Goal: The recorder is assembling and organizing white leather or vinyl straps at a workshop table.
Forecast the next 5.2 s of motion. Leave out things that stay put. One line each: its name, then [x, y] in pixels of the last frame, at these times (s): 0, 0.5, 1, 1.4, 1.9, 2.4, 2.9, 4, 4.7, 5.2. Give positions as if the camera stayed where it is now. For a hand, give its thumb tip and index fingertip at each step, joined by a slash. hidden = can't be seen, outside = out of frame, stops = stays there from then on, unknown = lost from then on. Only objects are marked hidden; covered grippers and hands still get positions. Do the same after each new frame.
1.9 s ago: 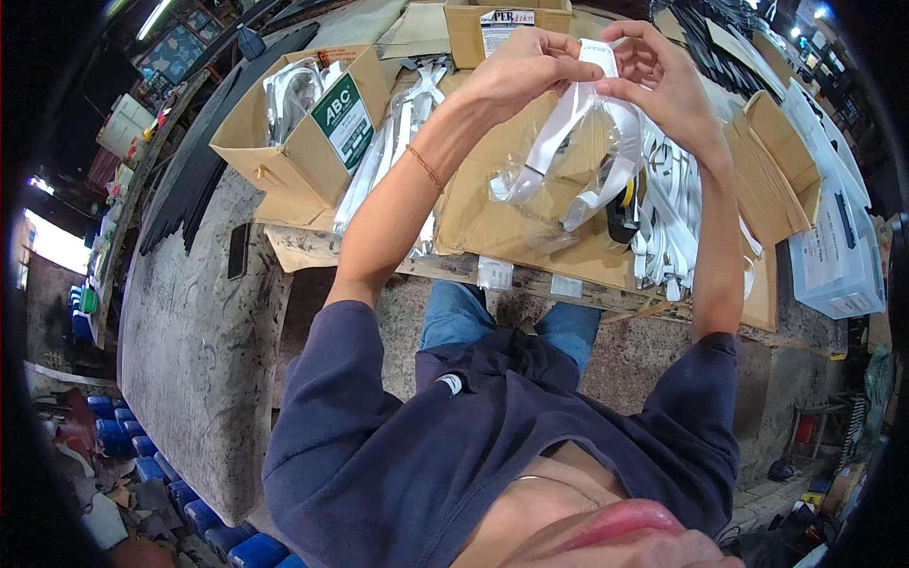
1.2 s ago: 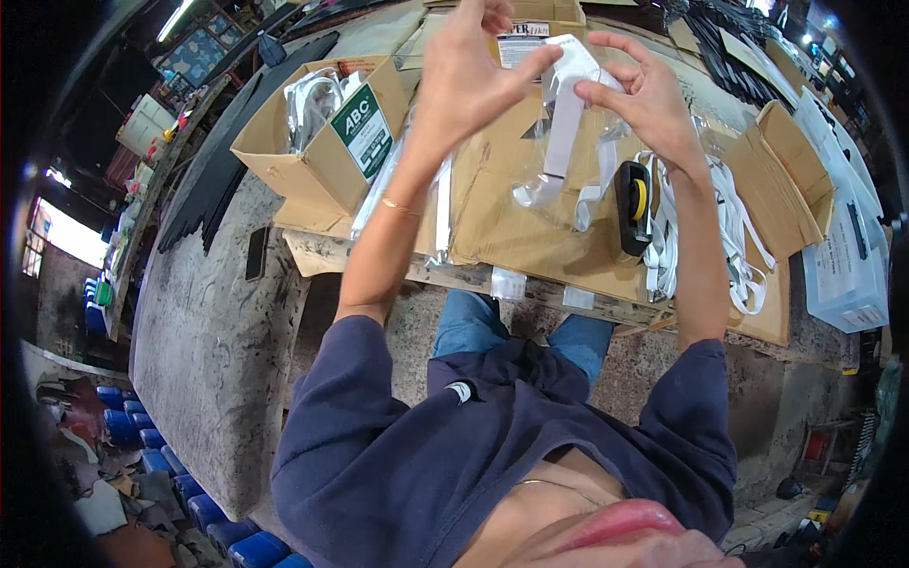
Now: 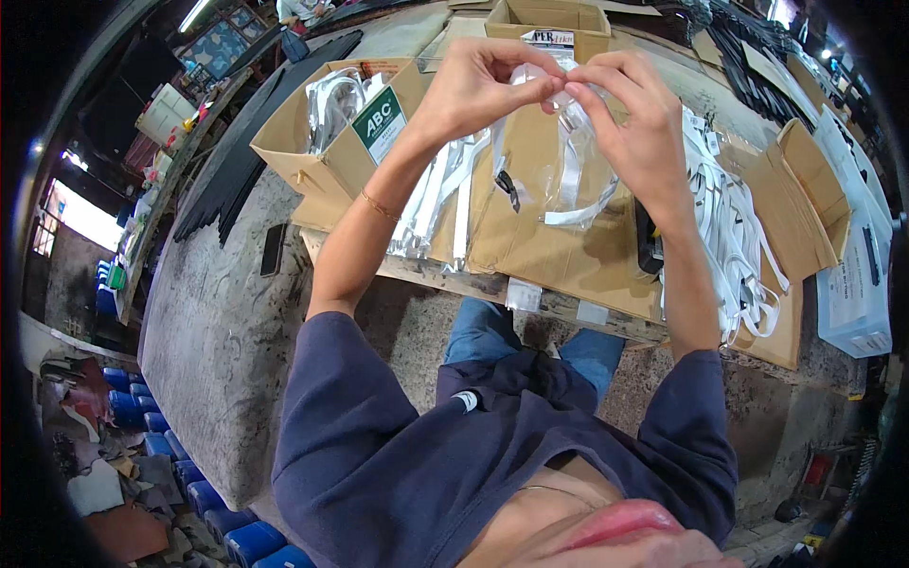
white Y-shaped suspender strap in clear plastic sleeves: [568, 114] [559, 126] [568, 142] [563, 129] [564, 151] [564, 155] [563, 158] [550, 168] [550, 96] [487, 171]
left hand: [555, 84]/[562, 77] [545, 104]/[549, 97] [557, 134]/[559, 95] [543, 129]/[535, 110] [556, 132]/[552, 116] [549, 142]/[544, 135] [542, 144]/[538, 134] [528, 175]/[513, 194] [537, 95]/[539, 114] [487, 187]/[492, 203]
right hand: [573, 92]/[575, 73] [579, 128]/[568, 104] [569, 123]/[552, 83] [578, 109]/[578, 73] [571, 131]/[568, 118] [577, 145]/[578, 130] [556, 148]/[538, 120] [542, 163]/[509, 106] [608, 133]/[530, 129] [570, 108]/[523, 121]

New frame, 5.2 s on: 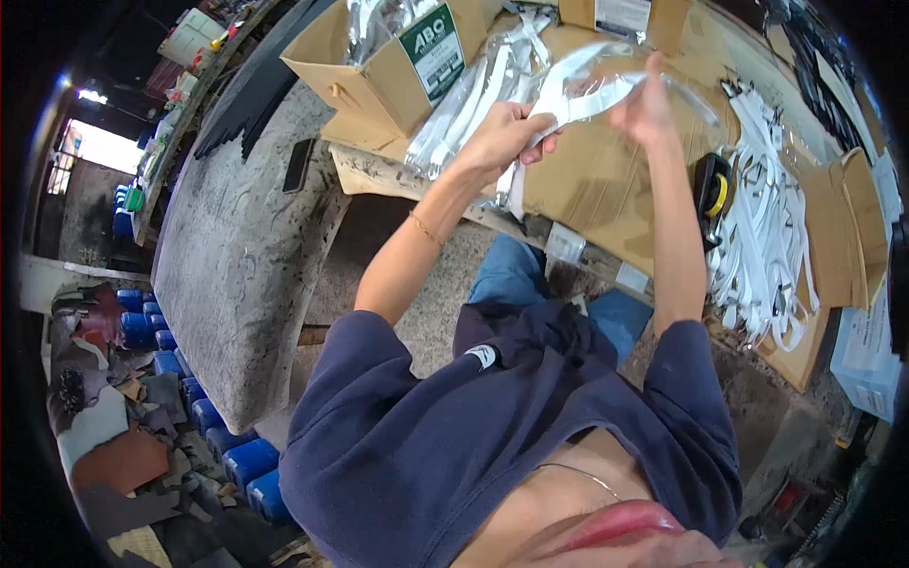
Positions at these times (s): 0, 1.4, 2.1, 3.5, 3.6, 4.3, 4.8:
white Y-shaped suspender strap in clear plastic sleeves: [561, 102] [555, 220] [559, 225] [575, 234] [575, 231] [570, 225] [578, 223]
left hand: [559, 120]/[561, 138] [552, 232]/[554, 246] [557, 237]/[559, 251] [572, 245]/[572, 260] stops
right hand: [657, 59]/[602, 60] [720, 247]/[716, 243] [712, 260]/[710, 253] [643, 249]/[648, 234] [605, 245]/[606, 233] [582, 238]/[575, 231] [588, 242]/[587, 232]

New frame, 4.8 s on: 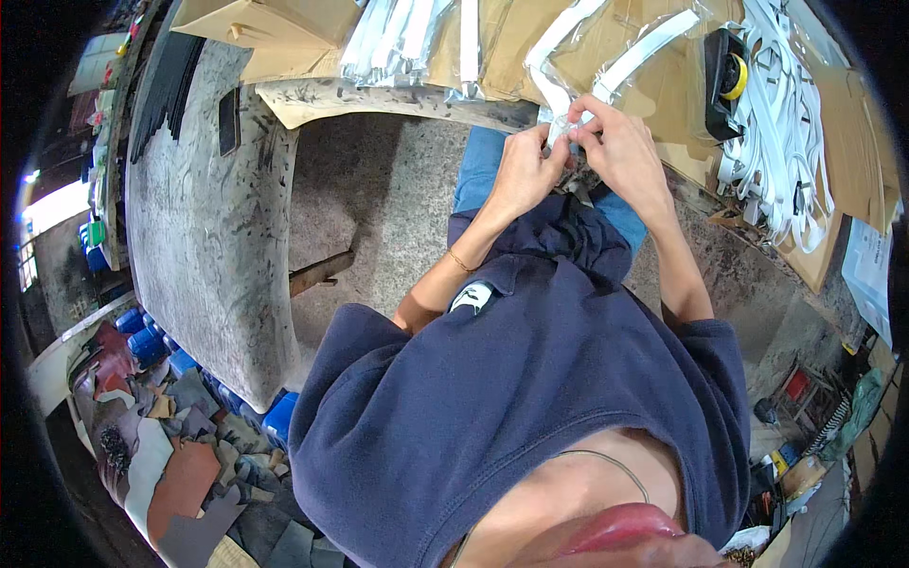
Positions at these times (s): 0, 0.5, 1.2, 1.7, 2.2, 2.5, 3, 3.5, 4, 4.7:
white Y-shaped suspender strap in clear plastic sleeves: [562, 111] [562, 107] [582, 98] [602, 103] [608, 42] outside [618, 17] [596, 2] outside outside
left hand: [567, 137]/[562, 152] [560, 125]/[571, 146] [568, 105]/[587, 137] [562, 93]/[568, 72] [603, 48]/[608, 37] outside/[595, 16] [599, 17]/[610, 26] [591, 15]/[600, 14] outside outside
right hand: [579, 133]/[576, 120] [577, 131]/[587, 144] [594, 119]/[584, 125] [615, 107]/[610, 116] [629, 34]/[626, 20] outside [645, 12]/[641, 8] [630, 8]/outside outside outside

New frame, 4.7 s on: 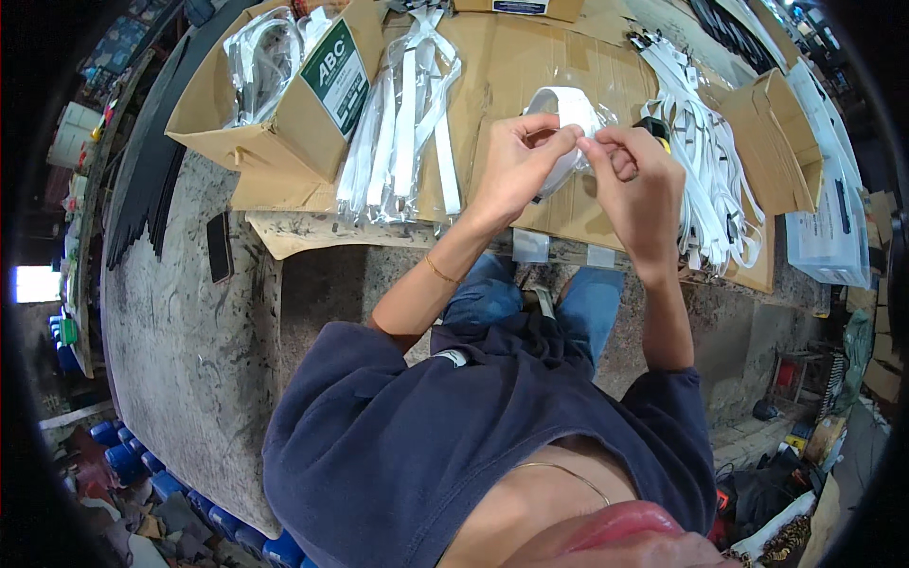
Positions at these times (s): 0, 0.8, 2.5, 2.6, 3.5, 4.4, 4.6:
white Y-shaped suspender strap in clear plastic sleeves: [574, 122] [603, 143] [652, 193] [649, 192] [628, 187] [628, 176] [620, 174]
left hand: [573, 135]/[577, 138] [598, 159]/[603, 152] [650, 204]/[646, 194] [649, 204]/[645, 196] [627, 195]/[623, 188] [626, 175]/[622, 185] [623, 176]/[617, 178]
right hand: [592, 148]/[605, 141] [623, 166]/[619, 152] [665, 211]/[671, 203] [665, 210]/[671, 202] [645, 205]/[653, 202] [625, 222]/[630, 200] [646, 198]/[660, 169]

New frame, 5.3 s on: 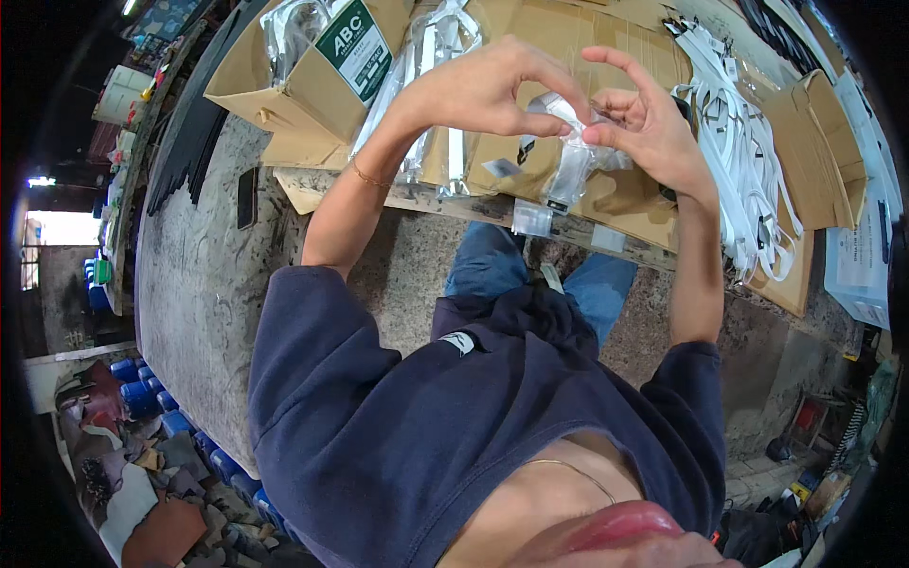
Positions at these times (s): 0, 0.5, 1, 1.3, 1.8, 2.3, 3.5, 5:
white Y-shaped suspender strap in clear plastic sleeves: [572, 136] [520, 119] [491, 134] [500, 128] [446, 45] [446, 172] [464, 180] [470, 180]
left hand: [561, 135]/[582, 119] [502, 111]/[511, 107] [472, 139]/[467, 138] [483, 125]/[477, 136] [404, 49]/[414, 62] [427, 193]/[435, 196] [468, 203]/[474, 211] [465, 192]/[478, 197]
right hand: [585, 136]/[578, 62] [516, 121]/[509, 69] [486, 144]/[475, 78] [649, 138]/[663, 123] [687, 181]/[683, 189] [687, 196]/[687, 192] [481, 191]/[480, 186] [492, 210]/[468, 191]

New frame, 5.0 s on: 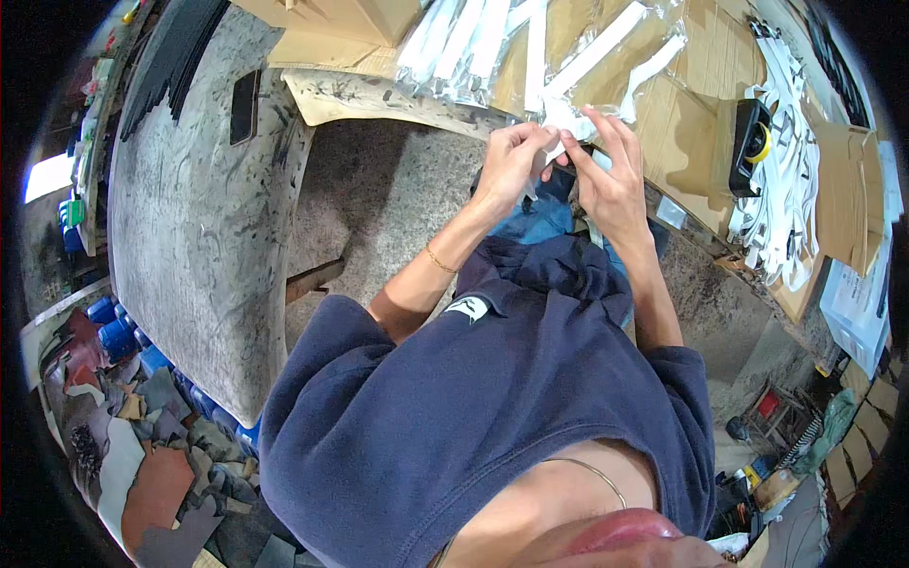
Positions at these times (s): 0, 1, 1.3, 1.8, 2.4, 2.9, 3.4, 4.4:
white Y-shaped suspender strap in clear plastic sleeves: [565, 122] [599, 139] [648, 117] [717, 43] [773, 29] hidden hidden outside
left hand: [557, 134]/[568, 142] [566, 137]/[591, 128] [621, 117]/[631, 101] [708, 53]/[706, 38] [757, 32]/[752, 24] unknown
right hand: [582, 161]/[565, 135] [604, 155]/[610, 137] [638, 121]/[636, 106] unknown

